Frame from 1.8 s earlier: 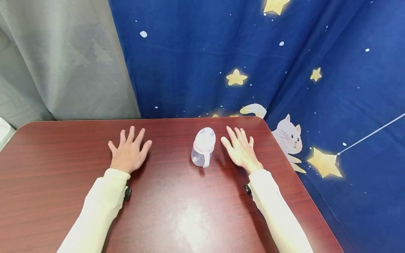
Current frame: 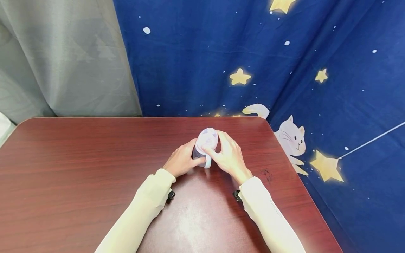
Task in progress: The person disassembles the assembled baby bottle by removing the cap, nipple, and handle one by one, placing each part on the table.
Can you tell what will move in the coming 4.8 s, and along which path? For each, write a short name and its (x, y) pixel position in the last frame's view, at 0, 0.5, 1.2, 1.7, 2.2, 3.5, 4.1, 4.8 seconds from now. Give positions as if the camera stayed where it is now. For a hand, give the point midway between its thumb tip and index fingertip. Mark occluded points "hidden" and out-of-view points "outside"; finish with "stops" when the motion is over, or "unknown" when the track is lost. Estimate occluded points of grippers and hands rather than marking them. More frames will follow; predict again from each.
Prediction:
translucent baby bottle body: (200, 156) (197, 153) (191, 152) (185, 150) (182, 149) (177, 147) stops
clear dome bottle cap: (208, 138) (207, 138) (208, 134) (213, 130) (216, 133) (202, 155) (202, 160) (202, 162)
pink nipple ring with weighted straw: (204, 146) (202, 145) (198, 143) (194, 139) (190, 137) (185, 134) stops
white bottle handle ring: (207, 157) (204, 156) (201, 154) (196, 151) (193, 149) (188, 147) stops
left hand: (200, 150) (197, 148) (193, 147) (187, 145) (183, 142) (178, 140) stops
right hand: (205, 139) (201, 139) (203, 134) (208, 130) (211, 132) (198, 157) (199, 161) (199, 164)

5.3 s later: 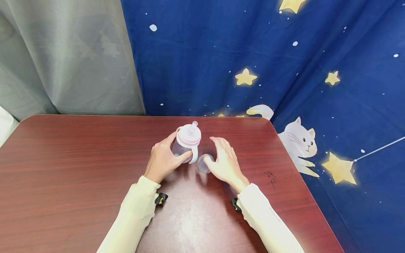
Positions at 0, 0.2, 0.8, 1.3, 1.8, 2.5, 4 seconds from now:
pink nipple ring with weighted straw: (189, 135) (191, 135) (195, 137) (196, 138) (196, 142) (197, 138) (196, 138)
white bottle handle ring: (193, 148) (194, 148) (183, 134) (183, 134) (197, 160) (183, 133) (182, 132)
right hand: (203, 146) (199, 139) (191, 138) (191, 140) (191, 144) (193, 139) (193, 138)

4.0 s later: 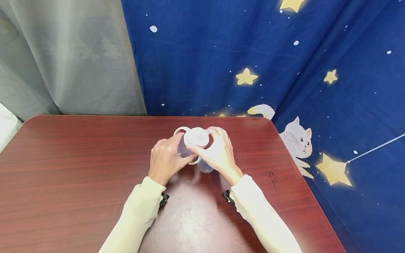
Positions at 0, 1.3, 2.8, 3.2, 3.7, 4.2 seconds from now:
translucent baby bottle body: (185, 148) (184, 148) (183, 145) (180, 142) (175, 138) (171, 136)
pink nipple ring with weighted straw: (197, 138) (201, 136) (215, 123) (211, 131) (203, 146) (200, 152)
white bottle handle ring: (183, 132) (187, 142) (185, 143) (182, 141) (178, 137) (175, 135)
left hand: (186, 147) (187, 147) (181, 146) (179, 143) (174, 139) (170, 136)
right hand: (194, 139) (194, 138) (204, 124) (201, 133) (195, 150) (194, 158)

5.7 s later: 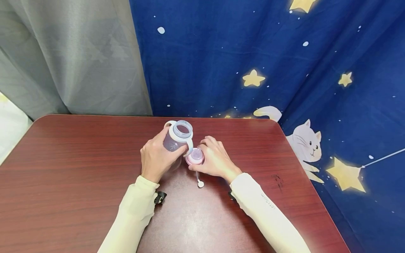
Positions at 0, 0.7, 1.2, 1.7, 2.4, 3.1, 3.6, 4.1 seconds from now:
white bottle handle ring: (180, 136) (179, 137) (179, 137) (179, 137) (181, 136) (189, 133) (194, 129) (207, 128)
right hand: (190, 160) (188, 159) (188, 159) (190, 152) (184, 134) (184, 136) (190, 132) (202, 131)

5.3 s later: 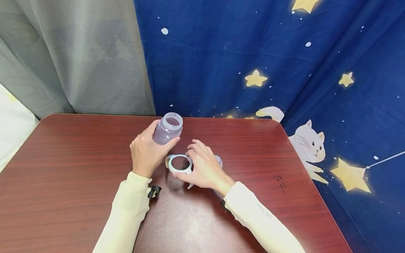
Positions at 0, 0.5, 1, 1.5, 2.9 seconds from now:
translucent baby bottle body: (168, 130) (169, 132) (170, 131) (171, 132) (175, 142)
white bottle handle ring: (180, 164) (175, 176) stops
left hand: (166, 130) (167, 131) (168, 131) (170, 132) (171, 139)
right hand: (177, 168) (173, 180) (174, 180) (174, 182) (178, 137)

